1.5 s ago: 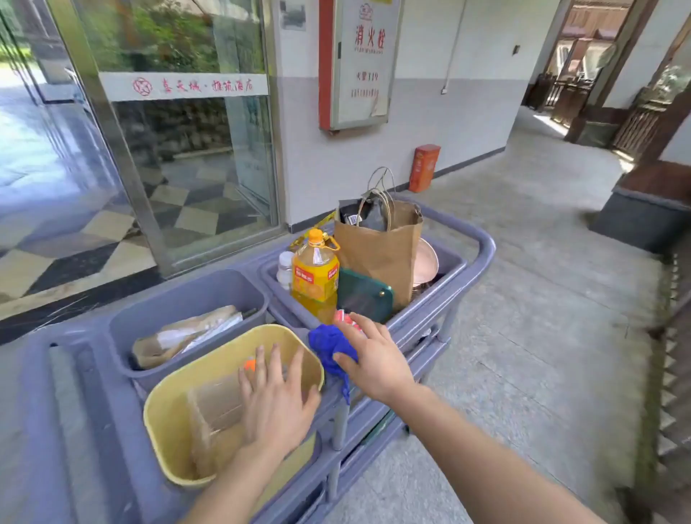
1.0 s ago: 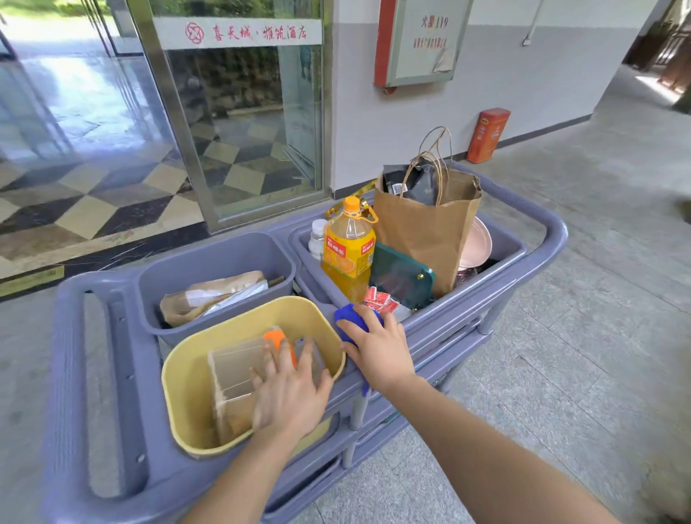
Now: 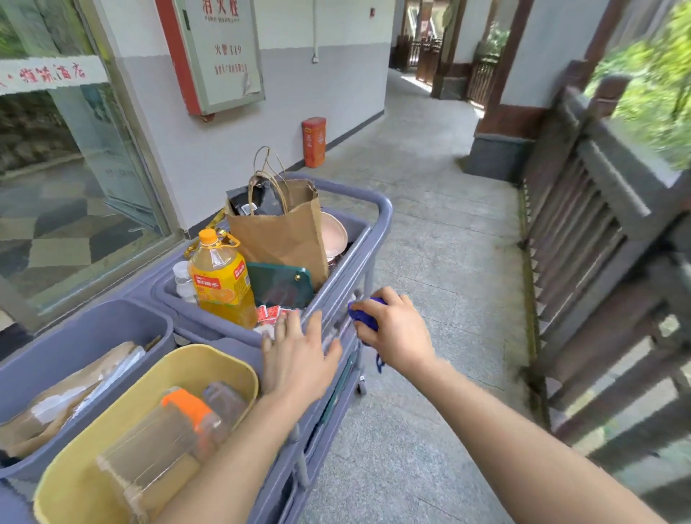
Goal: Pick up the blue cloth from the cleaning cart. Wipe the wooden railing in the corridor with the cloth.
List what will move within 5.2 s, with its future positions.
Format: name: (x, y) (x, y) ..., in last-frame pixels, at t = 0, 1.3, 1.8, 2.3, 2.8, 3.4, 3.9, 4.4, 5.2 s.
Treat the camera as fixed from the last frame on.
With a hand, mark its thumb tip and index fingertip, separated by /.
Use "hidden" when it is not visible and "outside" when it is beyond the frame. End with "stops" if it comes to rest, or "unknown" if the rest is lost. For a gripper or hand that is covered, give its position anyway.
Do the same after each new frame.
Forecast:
blue cloth: (367, 314) outside outside hidden outside outside outside outside outside
left hand: (334, 337)/(314, 308) outside outside outside outside outside outside outside outside
right hand: (361, 323)/(354, 307) outside outside unknown

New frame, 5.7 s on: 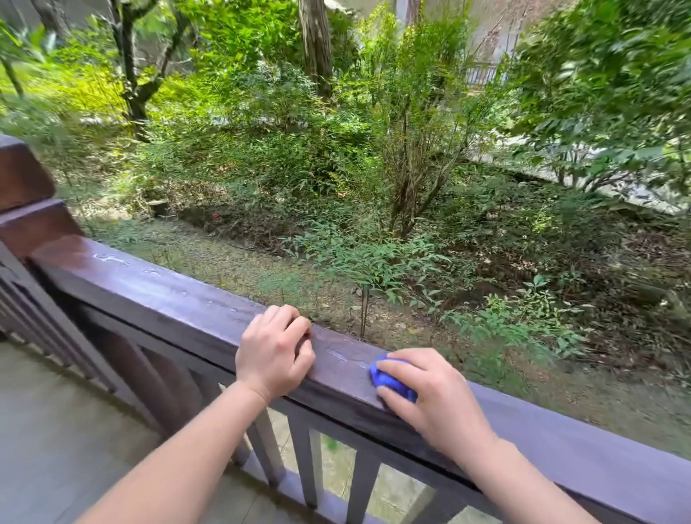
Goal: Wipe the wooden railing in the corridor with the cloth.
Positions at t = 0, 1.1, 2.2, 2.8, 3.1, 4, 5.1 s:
blue cloth: (393, 379) (299, 350) (246, 325) (215, 313) (209, 305) (184, 284) (145, 270)
left hand: (305, 341)/(300, 335) (259, 327)/(255, 321) (214, 305)/(219, 299) (191, 295)/(194, 295) (188, 292)/(194, 296) (154, 294)/(164, 282) (126, 302)/(128, 277)
right hand: (380, 387)/(380, 369) (290, 358)/(290, 344) (235, 340)/(234, 325) (206, 327)/(204, 311) (201, 316)/(202, 301) (180, 294)/(182, 278) (140, 279)/(141, 264)

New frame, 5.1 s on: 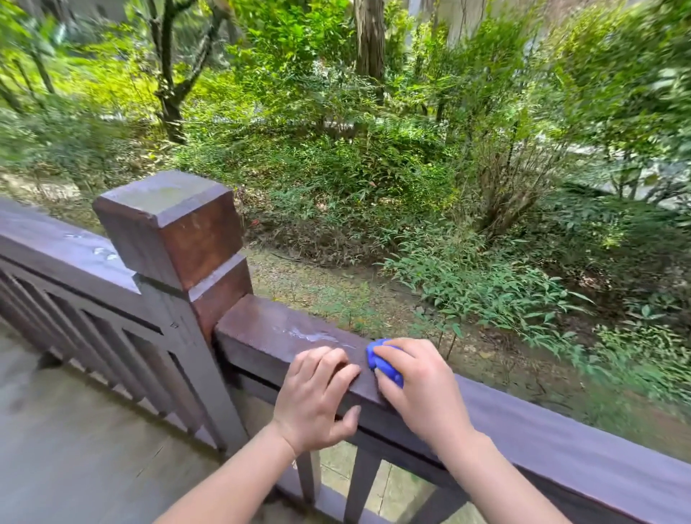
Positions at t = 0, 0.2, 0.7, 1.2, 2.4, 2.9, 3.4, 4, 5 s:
blue cloth: (384, 361) (368, 371) (316, 360) (331, 335) (276, 314) (274, 327) (229, 328) (232, 353) (100, 348)
left hand: (356, 401)/(352, 365) (347, 400)/(348, 372) (210, 212)/(200, 189) (202, 201)/(200, 185) (200, 203)/(200, 189) (202, 204)/(201, 190) (203, 204)/(203, 191) (197, 210)/(203, 203) (9, 348)/(8, 302)
right hand: (380, 374)/(378, 352) (363, 393)/(355, 366) (312, 381)/(310, 362) (329, 348)/(330, 331) (273, 316)/(275, 310) (263, 300)/(263, 297) (225, 336)/(225, 316) (237, 364)/(232, 360) (84, 349)/(84, 332)

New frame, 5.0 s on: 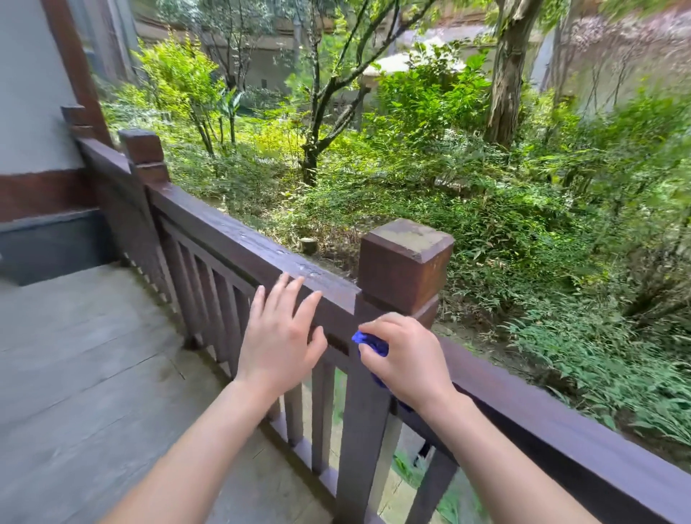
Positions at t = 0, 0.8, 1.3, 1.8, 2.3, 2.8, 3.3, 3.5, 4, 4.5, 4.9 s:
blue cloth: (371, 346) (293, 278) (314, 270) (338, 277) (307, 272) (305, 267) (289, 256) (271, 255) (261, 247) (265, 242) (240, 238)
left hand: (311, 329)/(311, 297) (242, 278)/(247, 261) (268, 242)/(270, 245) (267, 251)/(273, 249) (266, 248)/(273, 245) (267, 250)/(273, 246) (266, 249)/(273, 244) (266, 250)/(272, 245) (240, 227)/(245, 226) (240, 229)/(243, 231) (240, 229)/(242, 233)
right hand: (364, 344)/(359, 330) (288, 272)/(288, 264) (306, 280)/(313, 265) (337, 275)/(344, 269) (306, 272)/(309, 269) (306, 259)/(311, 259) (289, 247)/(296, 244) (269, 253)/(272, 247) (257, 249)/(258, 243) (265, 238)/(267, 234) (235, 236)/(238, 239)

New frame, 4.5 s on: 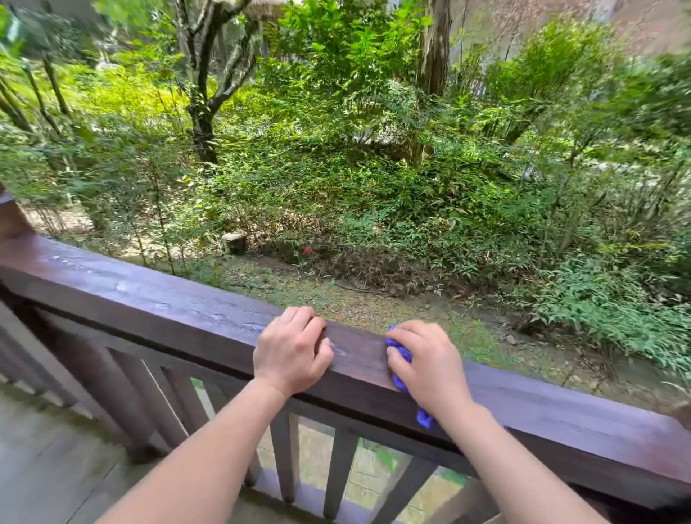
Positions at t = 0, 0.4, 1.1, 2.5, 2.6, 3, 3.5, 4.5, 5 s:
blue cloth: (401, 358) (359, 371) (349, 345) (296, 336) (305, 317) (260, 312) (237, 302) (187, 301) (169, 292)
left hand: (324, 340)/(316, 335) (322, 337)/(314, 338) (307, 324)/(311, 321) (216, 309)/(217, 306) (215, 309)/(216, 306) (216, 312)/(217, 306) (211, 307)/(211, 307) (165, 285)/(171, 291) (108, 278)/(116, 273)
right hand: (395, 349)/(390, 338) (344, 369)/(349, 371) (330, 332)/(328, 325) (279, 350)/(290, 323) (291, 324)/(300, 307) (245, 321)/(251, 310) (225, 309)/(233, 305) (178, 308)/(182, 296) (159, 288)/(166, 282)

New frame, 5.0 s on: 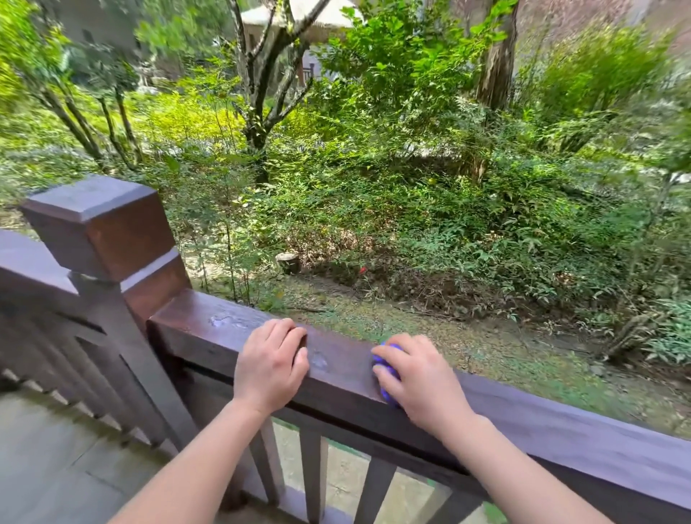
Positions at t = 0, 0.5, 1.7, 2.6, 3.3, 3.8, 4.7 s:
blue cloth: (387, 370) (346, 370) (303, 343) (278, 339) (223, 331) (235, 324) (211, 317)
left hand: (301, 347)/(300, 338) (301, 351)/(299, 343) (122, 207)/(108, 194) (123, 206)/(107, 192) (125, 207)/(109, 191) stops
right hand: (377, 365)/(376, 355) (338, 381)/(339, 370) (295, 338)/(297, 329) (260, 329)/(265, 325) (216, 344)/(222, 340) (224, 313)/(229, 309) (207, 315)/(212, 312)

